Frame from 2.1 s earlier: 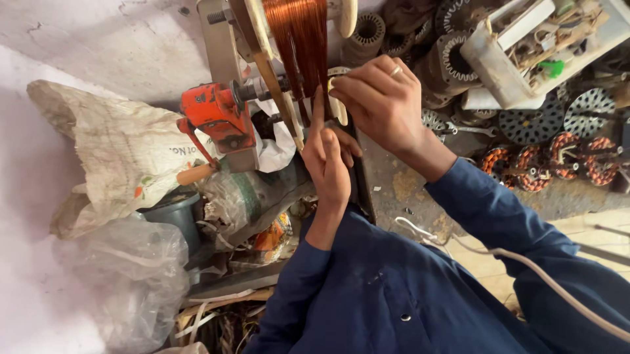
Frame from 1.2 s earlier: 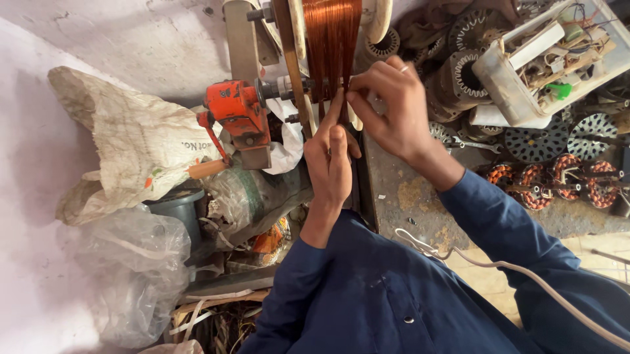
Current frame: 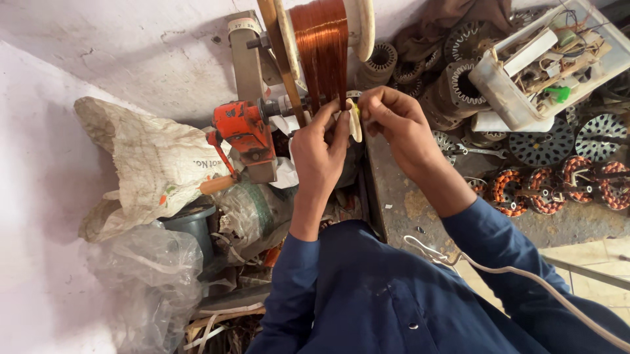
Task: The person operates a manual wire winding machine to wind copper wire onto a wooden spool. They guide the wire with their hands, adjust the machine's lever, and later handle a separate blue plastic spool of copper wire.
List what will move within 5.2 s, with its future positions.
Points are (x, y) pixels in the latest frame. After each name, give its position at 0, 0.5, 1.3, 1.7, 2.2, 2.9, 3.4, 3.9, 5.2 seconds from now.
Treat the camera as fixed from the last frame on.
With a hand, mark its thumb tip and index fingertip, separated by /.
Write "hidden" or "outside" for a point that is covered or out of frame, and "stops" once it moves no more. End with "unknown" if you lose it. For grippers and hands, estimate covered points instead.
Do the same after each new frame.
wooden spool wound with copper wire: (321, 59) (313, 53) (328, 68) (334, 72) (332, 78) (327, 85) (331, 119) (322, 91) (320, 80)
orange crank lever with wooden handle: (228, 171) (228, 171) (225, 160) (231, 167) (225, 171) (207, 169) (187, 149) (179, 97) (211, 144)
thin copper wire strand: (355, 104) (359, 138) (353, 156) (371, 161) (369, 167) (367, 176) (367, 195) (370, 191) (371, 188)
left hand: (346, 113)/(343, 98) (343, 103)/(337, 88) (234, 164)/(223, 163) (258, 171)/(234, 178) (255, 173)/(227, 188) (215, 169)/(197, 185) (189, 141)/(166, 150) (179, 60)/(161, 67) (231, 149)/(221, 144)
right hand: (376, 99)/(367, 109) (401, 112)/(398, 131) (364, 160)/(357, 178) (383, 175)/(377, 195) (379, 180)/(373, 200) (374, 192)/(369, 215) (376, 199)/(368, 221) (374, 206)/(367, 225) (377, 207)/(370, 229)

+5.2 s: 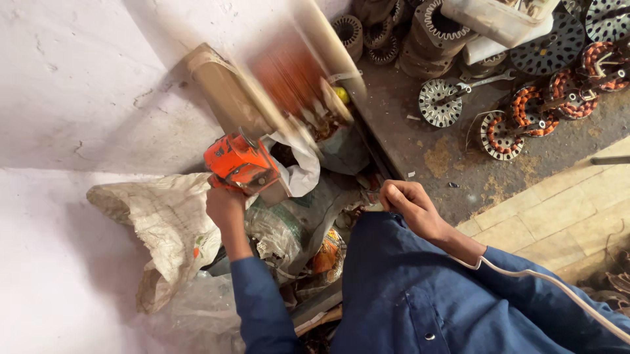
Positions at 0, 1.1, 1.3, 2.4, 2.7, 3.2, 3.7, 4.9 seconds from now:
wooden spool wound with copper wire: (290, 84) (312, 117) (289, 90) (299, 103) (290, 88) (310, 110) (304, 116) (304, 112)
orange crank lever with wooden handle: (219, 185) (177, 186) (166, 163) (215, 180) (245, 206) (205, 211) (161, 151) (244, 200)
thin copper wire strand: (376, 169) (381, 169) (378, 169) (387, 179) (381, 166) (383, 172) stops
left hand: (237, 182)/(227, 181) (144, 162)/(143, 165) (128, 135)/(137, 142) (249, 170)/(238, 163) (234, 196)/(236, 197) (130, 189)/(137, 195) (97, 94)/(103, 121) (237, 198)/(241, 205)

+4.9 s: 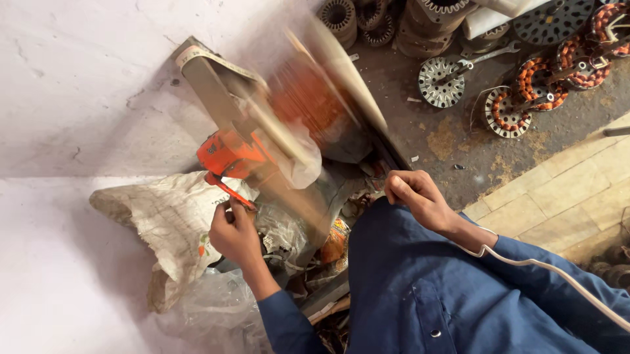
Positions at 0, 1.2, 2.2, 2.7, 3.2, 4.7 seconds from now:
wooden spool wound with copper wire: (295, 106) (278, 78) (289, 85) (298, 100) (301, 103) (288, 87)
orange crank lever with wooden handle: (241, 201) (160, 143) (242, 199) (218, 227) (152, 182) (242, 229)
left hand: (234, 199)/(239, 206) (77, 109)/(107, 130) (234, 194)/(238, 202) (138, 252)/(174, 256) (22, 178)/(70, 176) (194, 245)/(220, 248)

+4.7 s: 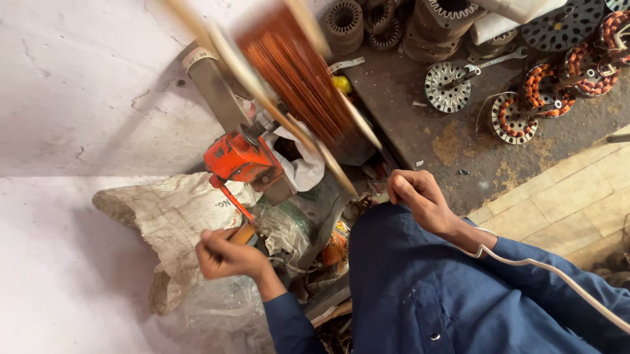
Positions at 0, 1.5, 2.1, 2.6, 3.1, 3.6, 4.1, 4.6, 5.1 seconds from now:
wooden spool wound with copper wire: (293, 84) (288, 81) (290, 85) (301, 106) (282, 92) (298, 105) (281, 80) (289, 88) (300, 103)
orange crank lever with wooden handle: (247, 218) hidden (248, 214) (205, 224) (157, 157) (200, 147) (246, 192) (233, 225) (167, 177)
thin copper wire strand: (385, 161) (382, 160) (379, 157) (381, 167) (369, 149) (386, 176) (379, 160) (375, 156) (381, 172)
left hand: (201, 232)/(226, 236) (186, 124)/(204, 139) (223, 211)/(233, 219) (115, 255)/(140, 252) (52, 141)/(90, 146) (163, 122)/(191, 134) (231, 188)/(242, 194) (170, 245)/(168, 244) (89, 139)/(96, 144)

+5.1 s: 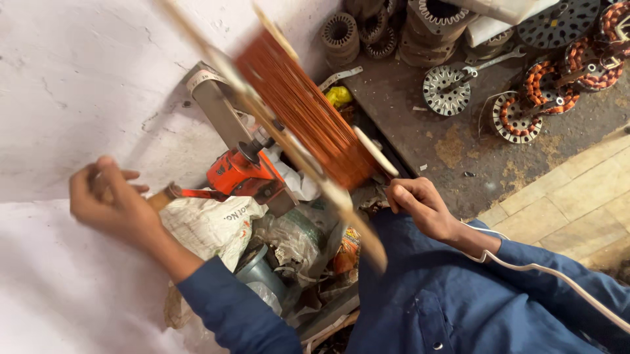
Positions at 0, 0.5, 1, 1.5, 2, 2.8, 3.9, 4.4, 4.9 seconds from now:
wooden spool wound with copper wire: (300, 113) (311, 126) (285, 91) (307, 112) (297, 121) (286, 104) (282, 93) stops
orange crank lever with wooden handle: (175, 192) (193, 152) (224, 187) (256, 222) (209, 235) (182, 156) (252, 226) (204, 224) (167, 166)
thin copper wire strand: (384, 176) (386, 173) (386, 165) (378, 162) (374, 166) (381, 177) (370, 157) (373, 162) (368, 159)
left hand: (102, 158)/(109, 164) (135, 118)/(159, 132) (238, 169)/(224, 167) (227, 233)/(210, 236) (118, 264)/(97, 274) (121, 122)/(145, 136) (220, 230)/(229, 229) (116, 251)/(135, 240) (89, 161)/(119, 151)

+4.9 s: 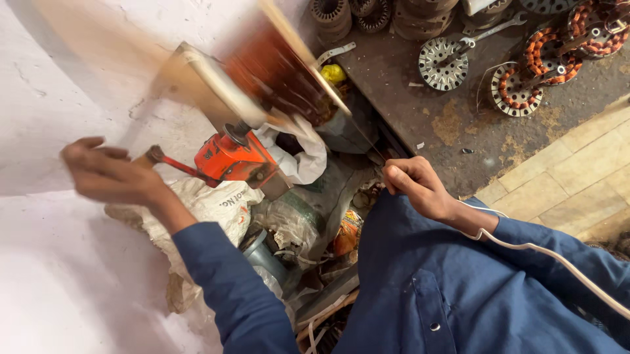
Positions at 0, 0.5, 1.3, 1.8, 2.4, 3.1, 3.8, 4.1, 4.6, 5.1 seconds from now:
wooden spool wound with copper wire: (271, 77) (272, 84) (285, 99) (258, 69) (268, 95) (260, 78) (287, 96) (263, 86) (288, 106) (277, 95)
orange crank lever with wooden handle: (156, 155) (193, 143) (248, 202) (212, 225) (151, 165) (204, 184) (246, 200) (241, 219) (182, 207) (154, 156)
thin copper wire strand: (367, 140) (363, 136) (374, 146) (366, 143) (360, 140) (362, 135) (374, 152) (362, 140) (369, 149) (372, 158)
left hand: (71, 153)/(105, 141) (156, 130)/(184, 138) (219, 214)/(240, 210) (133, 273)/(162, 248) (51, 168)/(99, 162) (169, 134)/(194, 146) (215, 203)/(242, 200) (190, 236)/(216, 235) (77, 230)/(112, 219) (62, 139)/(108, 145)

